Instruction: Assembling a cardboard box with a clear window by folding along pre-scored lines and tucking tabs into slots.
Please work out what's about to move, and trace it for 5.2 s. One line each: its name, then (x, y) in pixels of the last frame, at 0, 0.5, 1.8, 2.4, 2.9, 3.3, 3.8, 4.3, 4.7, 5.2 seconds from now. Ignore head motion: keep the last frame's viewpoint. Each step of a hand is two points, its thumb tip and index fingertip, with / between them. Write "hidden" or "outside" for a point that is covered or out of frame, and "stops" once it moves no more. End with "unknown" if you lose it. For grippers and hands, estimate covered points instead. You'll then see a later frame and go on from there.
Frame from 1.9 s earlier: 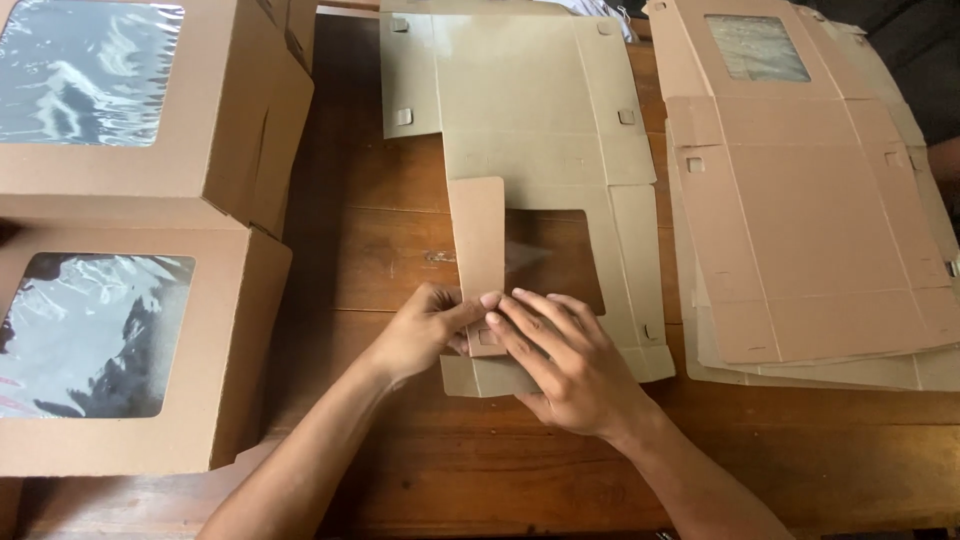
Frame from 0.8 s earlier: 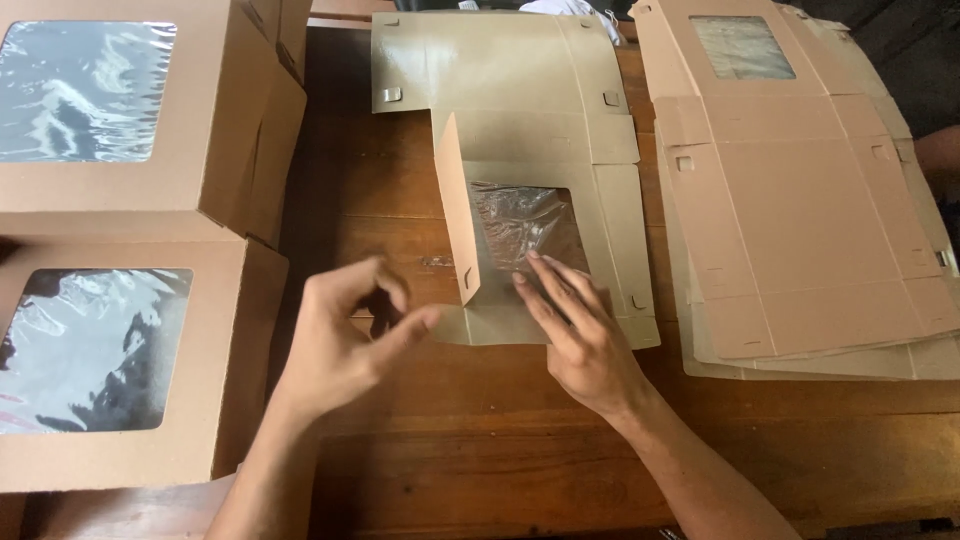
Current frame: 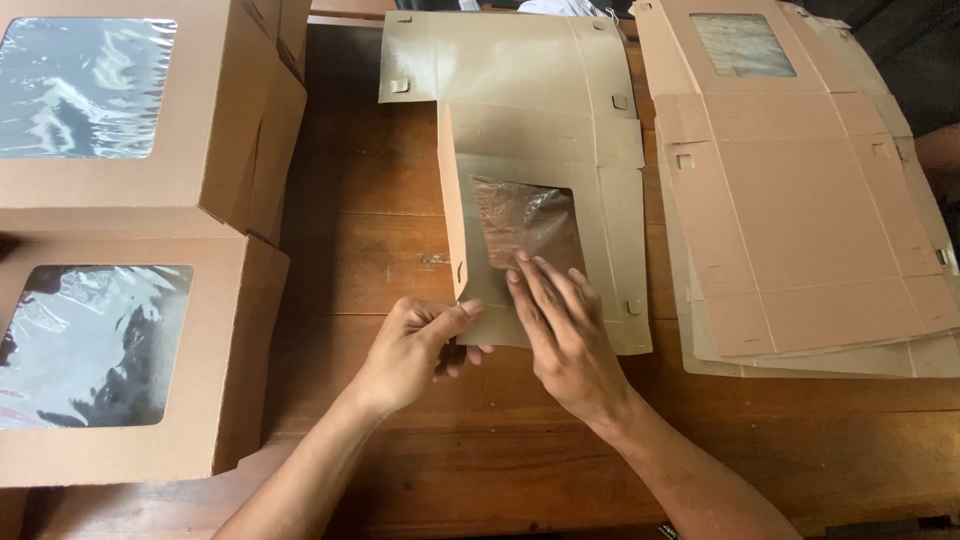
cardboard box blank with clear window: (521, 135) (525, 129) (509, 127) (480, 118) (484, 130) (485, 131) (489, 130) (487, 135) stops
left hand: (478, 304)/(481, 354) (480, 297)/(476, 368) (451, 275)/(445, 317) (349, 236)/(355, 272) (496, 346)/(489, 311) (508, 320)/(515, 307) (510, 315)/(506, 312) (512, 335)/(517, 341) stops
right hand: (548, 313)/(509, 276) (561, 312)/(523, 272) (557, 311)/(524, 279) (597, 298)/(566, 282) (580, 323)/(563, 327) (559, 325)/(578, 286) (535, 325)/(532, 320) (542, 329)/(541, 331) (542, 330)/(540, 336) (539, 341)/(541, 348)

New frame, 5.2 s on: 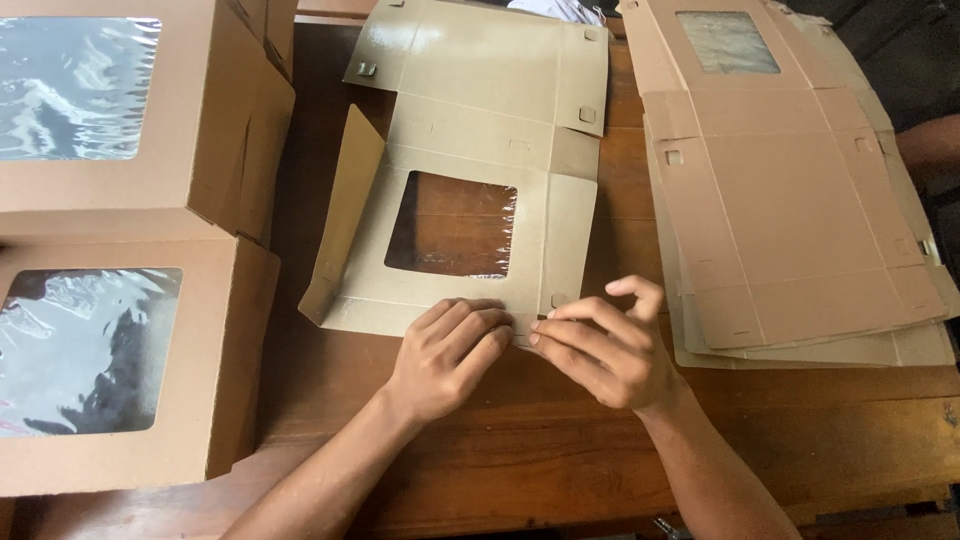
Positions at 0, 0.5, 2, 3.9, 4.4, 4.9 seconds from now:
cardboard box blank with clear window: (473, 133) (471, 133) (509, 129) (667, 235) (708, 249) (639, 215)
left hand: (506, 330)/(506, 338) (503, 333)/(505, 340) (413, 273)/(420, 273) (320, 216)/(357, 203) (441, 251)/(433, 235) (486, 305)/(456, 253)
right hand: (534, 338)/(535, 345) (536, 333)/(539, 339) (636, 304)/(637, 268) unknown

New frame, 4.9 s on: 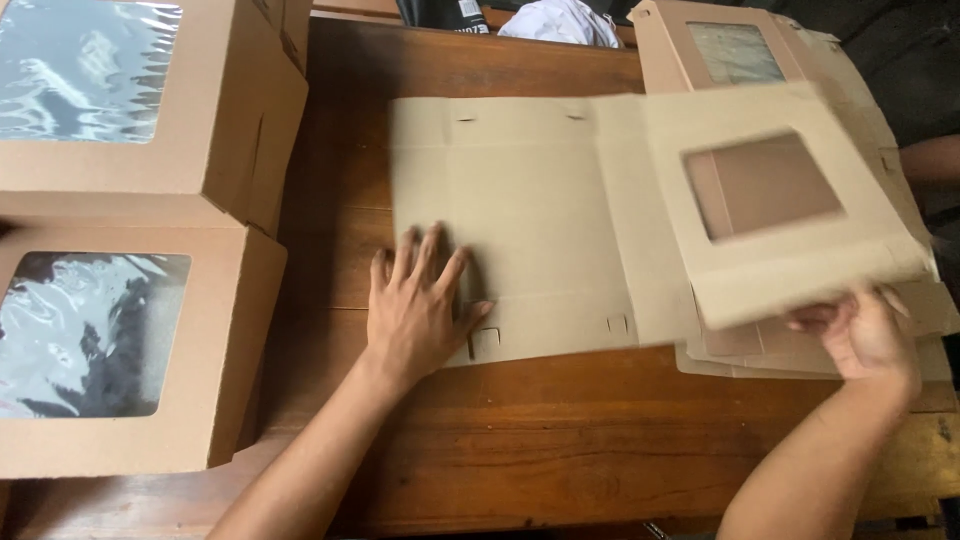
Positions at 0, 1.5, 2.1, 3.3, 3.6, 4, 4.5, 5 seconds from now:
cardboard box blank with clear window: (645, 222) (585, 211) (461, 124) (489, 104) (485, 101) (474, 103) (472, 102) (476, 114)
left hand: (490, 305)/(463, 252) (565, 505)/(585, 377) (529, 360)/(509, 266) (401, 358)/(451, 272) (424, 321)/(446, 294) (446, 291)/(393, 211) (460, 342)/(437, 282) (422, 270)/(392, 231)
right hand: (838, 287)/(810, 298) (700, 263)/(729, 236) (642, 270)/(657, 239) (708, 237)/(709, 225) (707, 227)/(728, 211) (644, 255)/(656, 235) (573, 323)/(580, 267) (592, 307)/(597, 261)

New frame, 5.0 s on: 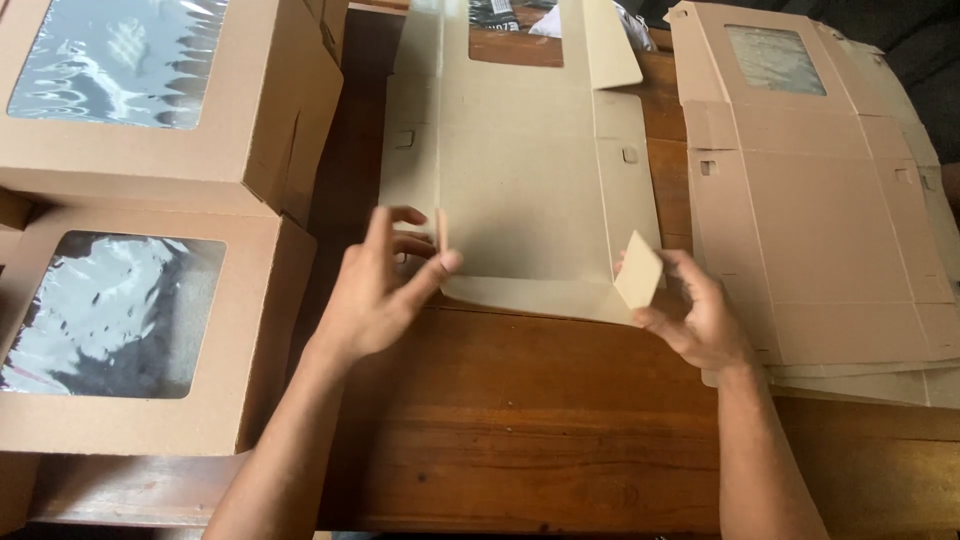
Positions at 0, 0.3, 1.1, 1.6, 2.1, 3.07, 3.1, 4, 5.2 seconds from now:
cardboard box blank with clear window: (518, 114) (520, 120) (521, 121) (518, 124) (517, 122) (514, 109) (513, 109) (508, 96) (511, 112)
left hand: (456, 268)/(426, 228) (449, 249)/(434, 250) (438, 241)/(421, 240) (438, 246)/(404, 229) (450, 240)/(416, 228) (584, 318)/(575, 297) (582, 310)/(575, 294) (580, 296)/(579, 269) (568, 294)/(576, 281)
right hand: (622, 314)/(628, 268) (628, 284)/(614, 268) (619, 264)/(634, 250) (623, 268)/(637, 239) (584, 295)/(604, 247) (616, 275)/(629, 235) (615, 275)/(630, 233) (601, 282)/(622, 231) (600, 283)/(621, 238)

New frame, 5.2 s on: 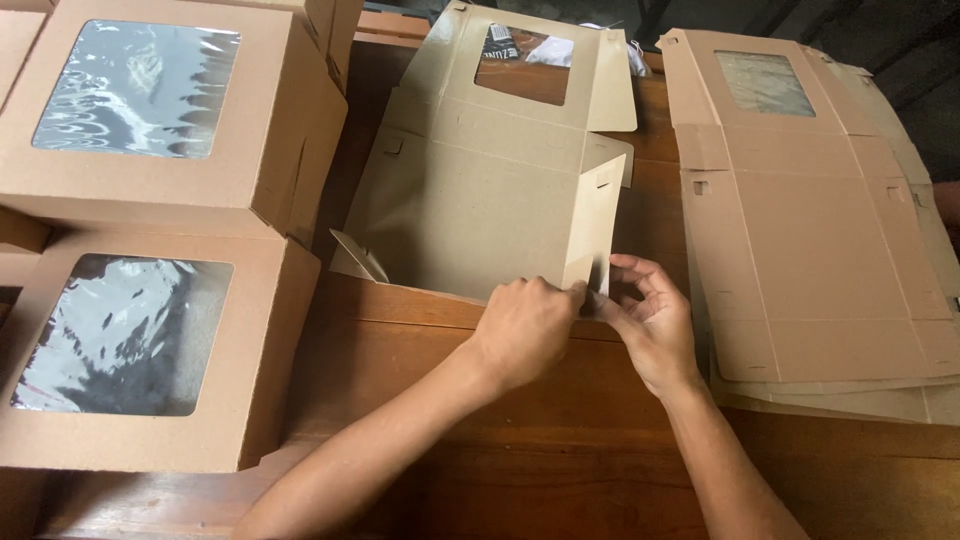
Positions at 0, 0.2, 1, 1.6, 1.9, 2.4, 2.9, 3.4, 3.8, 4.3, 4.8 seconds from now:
cardboard box blank with clear window: (507, 138) (507, 138) (509, 139) (510, 138) (510, 139) (512, 141) (512, 141) (520, 159) (557, 155) (557, 158) (527, 160)
left hand: (563, 312)/(571, 299) (564, 311)/(573, 299) (568, 327)/(577, 290) (556, 315)/(576, 301) (568, 308)/(584, 297) (575, 307)/(589, 305) (586, 331)/(593, 309) (615, 367)/(616, 327) (451, 267)/(450, 276) (434, 281)/(404, 311) (453, 302)/(408, 289)
right hand: (595, 301)/(615, 257) (596, 299)/(617, 259) (593, 304)/(612, 265) (599, 297)/(612, 270) (602, 295)/(611, 271) (607, 290)/(609, 275) (604, 293)/(606, 280) (615, 299)/(627, 282) (700, 273)/(705, 269) (696, 274)/(705, 269) (654, 289)/(659, 280)

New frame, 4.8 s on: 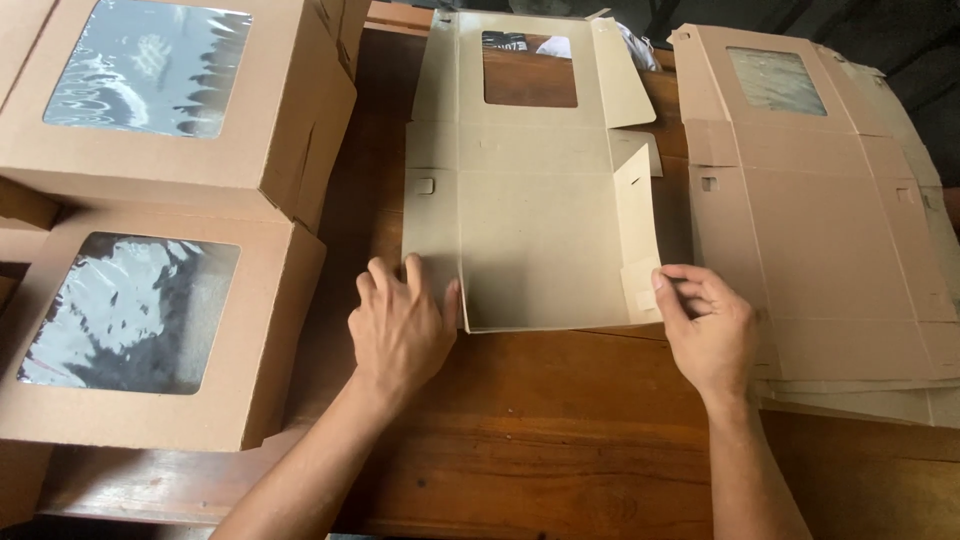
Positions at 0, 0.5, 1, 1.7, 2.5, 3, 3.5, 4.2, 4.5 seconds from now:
cardboard box blank with clear window: (534, 148) (545, 160) (554, 147) (566, 154) (560, 149) (557, 154) stops
left hand: (456, 290)/(412, 275) (472, 314)/(436, 278) (456, 291)/(427, 260) (494, 321)/(471, 258) (508, 308)/(492, 282) (516, 311)/(505, 296) (516, 317)/(495, 304) stops
right hand: (658, 281)/(663, 272) (659, 313)/(667, 284) (685, 299)/(677, 287) (538, 364)/(543, 324) (533, 323)/(535, 297) (527, 329)/(528, 302) (516, 340)/(524, 307) (517, 342)/(525, 309) (520, 341)/(532, 317)

